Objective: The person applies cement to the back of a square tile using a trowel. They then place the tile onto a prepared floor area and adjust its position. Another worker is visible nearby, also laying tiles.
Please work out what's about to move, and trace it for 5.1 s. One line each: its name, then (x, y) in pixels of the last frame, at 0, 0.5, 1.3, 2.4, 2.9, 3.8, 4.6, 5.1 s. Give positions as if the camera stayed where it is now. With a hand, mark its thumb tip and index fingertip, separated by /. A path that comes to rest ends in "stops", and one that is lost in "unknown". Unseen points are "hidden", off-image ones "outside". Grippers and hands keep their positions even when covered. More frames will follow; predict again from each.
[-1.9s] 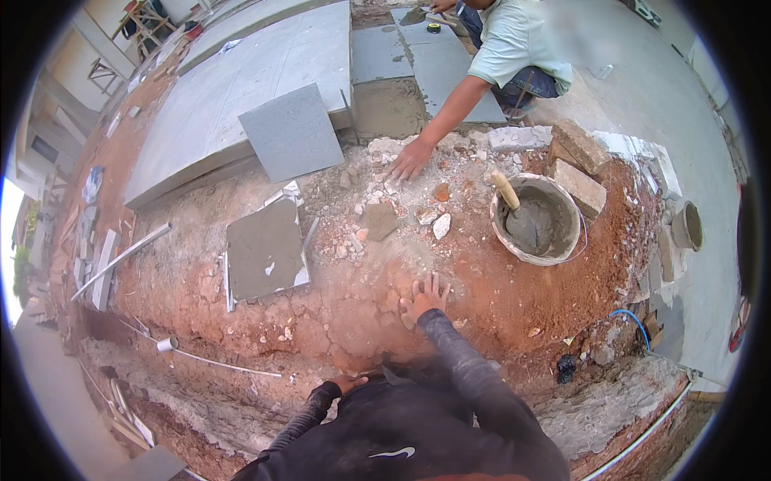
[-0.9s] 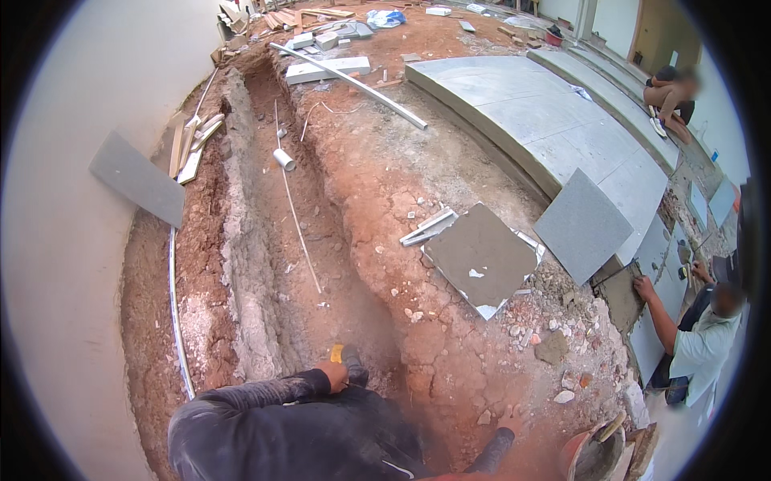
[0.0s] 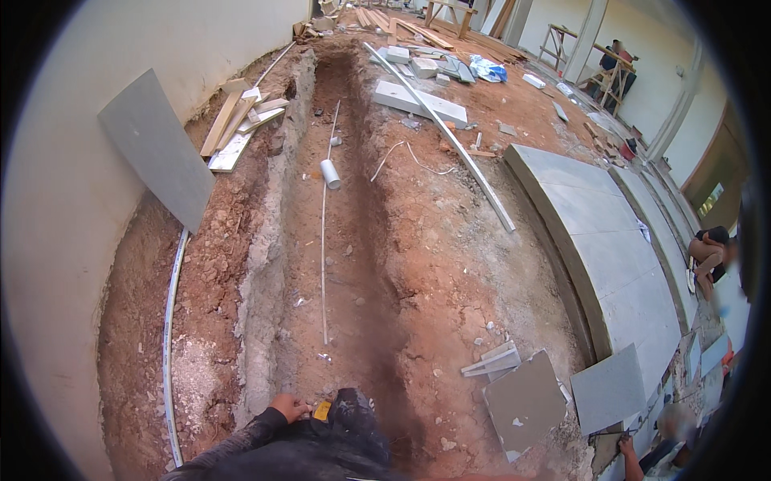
left hand: (309, 409)/(302, 412) (328, 328)/(324, 335) (296, 252)/(290, 253) (319, 259)/(319, 264) (343, 295)/(351, 282) outside outside (467, 458)/(453, 449)
right hand: (451, 427)/(466, 426) (441, 392)/(458, 394) (388, 326)/(399, 341) (304, 331)/(304, 343) (276, 411)/(277, 416) outside outside outside

